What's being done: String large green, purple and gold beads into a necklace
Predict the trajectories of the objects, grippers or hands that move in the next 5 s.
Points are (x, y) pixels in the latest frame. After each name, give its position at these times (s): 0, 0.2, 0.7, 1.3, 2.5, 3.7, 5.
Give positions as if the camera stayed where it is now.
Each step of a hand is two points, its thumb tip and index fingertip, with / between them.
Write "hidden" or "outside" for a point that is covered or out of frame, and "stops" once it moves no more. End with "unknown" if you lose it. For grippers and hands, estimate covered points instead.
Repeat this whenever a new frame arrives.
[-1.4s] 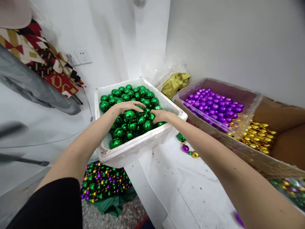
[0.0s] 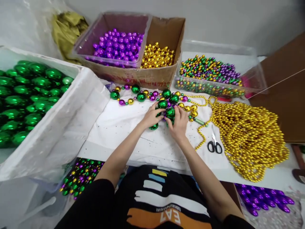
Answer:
large green bead: (173, 121) (175, 130) (175, 130) (175, 130) (169, 133) (164, 129) (164, 129)
large green bead: (170, 113) (174, 120) stops
long threading needle: hidden (148, 141) (146, 138) (156, 142) (195, 141) (202, 133) (211, 133)
small green bead: hidden hidden hidden hidden hidden (196, 120) (210, 145)
left hand: (162, 116)/(165, 111) (161, 115)/(164, 111) (145, 129)/(146, 125) (145, 136)/(145, 135) (170, 137)/(174, 132) (195, 119)/(197, 117) (198, 116)/(199, 113)
right hand: (167, 118)/(171, 109) (160, 140)/(158, 140) (159, 142)/(156, 141) (167, 146)/(167, 148) (209, 146)/(208, 148) (208, 154)/(203, 149) (210, 152)/(207, 149)

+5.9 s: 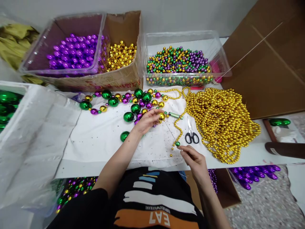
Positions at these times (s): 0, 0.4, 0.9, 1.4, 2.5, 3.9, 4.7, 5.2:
long threading needle: (171, 132) (173, 136) (172, 135) (169, 134) (164, 135) (164, 129) (160, 128) (158, 126)
small green bead: (178, 144) (178, 144) (176, 144) (173, 144) (168, 145) (180, 142) (172, 141) (167, 136)
medium gold bead: (162, 116) (162, 121) (156, 123) (154, 121) (152, 118) (151, 121) stops
left hand: (161, 115)/(163, 112) (166, 123)/(168, 117) (166, 126)/(165, 119) (164, 121)/(163, 118) (155, 115)/(156, 115) (146, 112)/(153, 119) (145, 114)/(151, 119) (148, 115)/(155, 120)
right hand: (181, 151)/(177, 147) (180, 151)/(178, 147) (178, 149)/(176, 147) (174, 149)/(173, 147) (166, 146)/(167, 143) (171, 134)/(166, 131) (165, 134)/(160, 130) (165, 133)/(159, 130)

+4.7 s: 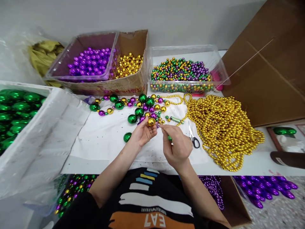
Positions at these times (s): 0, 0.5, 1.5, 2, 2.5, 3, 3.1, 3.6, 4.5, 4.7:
large green bead: (128, 137) (128, 137) (128, 137) (128, 137) (127, 138) (128, 128) (127, 128) stops
long threading needle: (160, 126) (158, 125) (135, 123) (146, 131) (166, 116) (178, 114) (179, 116) (182, 111) (132, 139) (122, 131)
small green bead: (170, 138) (166, 135) (164, 146) stops
medium gold bead: (152, 122) (153, 122) (154, 141) stops
left hand: (148, 116)/(153, 121) (151, 116)/(156, 122) (125, 114)/(133, 116) (138, 117)/(147, 119) (135, 139)/(130, 130) (135, 134)/(134, 123) (135, 136)/(134, 126) (153, 144)/(157, 142) outside outside
right hand: (164, 132)/(159, 128) (164, 132)/(159, 129) (173, 144)/(171, 147) (150, 136)/(150, 139) (164, 131)/(166, 133) (174, 132)/(177, 132) (176, 131)/(179, 133) (175, 130)/(177, 131) (135, 154)/(136, 156) (132, 155)/(134, 157)

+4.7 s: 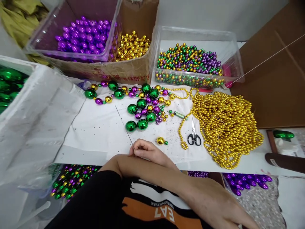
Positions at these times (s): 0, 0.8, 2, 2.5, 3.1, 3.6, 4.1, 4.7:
long threading needle: (124, 125) (126, 129) (124, 131) (187, 115) (185, 111) (190, 108) (200, 105) (194, 111)
left hand: outside outside outside (159, 127)/(162, 126) (147, 125)/(148, 125) (149, 119)/(150, 118) (170, 142)/(176, 135) (155, 110)/(158, 108)
right hand: (135, 153)/(136, 154) (135, 154)/(136, 155) (132, 155)/(135, 155) (180, 133)/(181, 134) (178, 132)/(180, 132) (182, 132)/(182, 133) (185, 132)/(184, 132) (185, 134)/(185, 134)

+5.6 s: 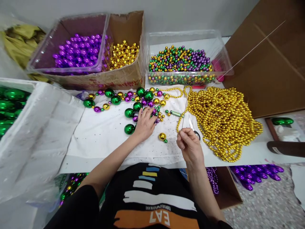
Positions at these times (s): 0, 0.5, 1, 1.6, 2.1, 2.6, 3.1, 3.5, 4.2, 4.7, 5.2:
large green bead: (140, 127) (140, 127) (140, 127) (140, 127) (140, 127) (140, 126) (142, 126) (136, 120) (130, 115) (132, 114) (135, 116)
long threading needle: (185, 111) (184, 111) (156, 130) (155, 127) (162, 122) (166, 122) (163, 123) (162, 123) (151, 129) stops
small purple bead: hidden hidden (143, 110) (142, 111) (165, 128) (168, 132) (165, 131) (166, 133) (163, 143) stops
left hand: (155, 123)/(157, 120) (158, 121)/(160, 122) (141, 109)/(143, 107) (141, 112)/(142, 110) (149, 120)/(149, 116) (140, 125)/(140, 120) (146, 130)/(142, 120) (132, 120)/(137, 115) (124, 109)/(135, 110) (124, 109)/(137, 109) (128, 110)/(139, 111)
right hand: (180, 131)/(182, 132) (181, 133)/(181, 134) (168, 144)/(167, 143) (167, 143)/(166, 142) (167, 137)/(167, 136) (169, 137)/(170, 136) (165, 135)/(166, 135) (166, 137)/(167, 137) (165, 147)/(165, 146) (165, 146)/(165, 146) (163, 146)/(163, 146)

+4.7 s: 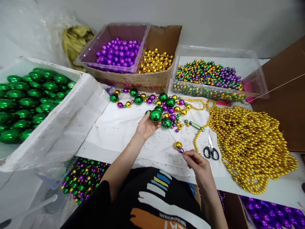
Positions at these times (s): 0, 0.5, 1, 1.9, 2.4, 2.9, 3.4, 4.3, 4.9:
large green bead: (155, 116) (158, 118) (162, 124) (157, 115) (168, 123) (166, 126) (164, 125) (164, 125) (168, 133)
long threading needle: (171, 134) (170, 136) (172, 138) (173, 133) (185, 133) (181, 135) (178, 136) (176, 132) (157, 121)
small purple bead: (181, 150) (179, 149) (175, 144) hidden hidden hidden hidden hidden hidden
left hand: (149, 109)/(160, 112) (152, 111)/(162, 114) (156, 120)/(165, 115) (151, 108)/(162, 108) (160, 114)/(172, 122) (160, 117)/(171, 125) (158, 118)/(169, 125) (157, 118)/(168, 124) (162, 121)/(170, 122)
right hand: (183, 155)/(183, 155) (181, 154)/(180, 154) (176, 149)/(176, 148) (180, 141)/(180, 144) (199, 139)/(196, 135) (188, 142)/(184, 137) (185, 145)/(181, 140) (180, 138)/(175, 133) (175, 143)/(172, 144)

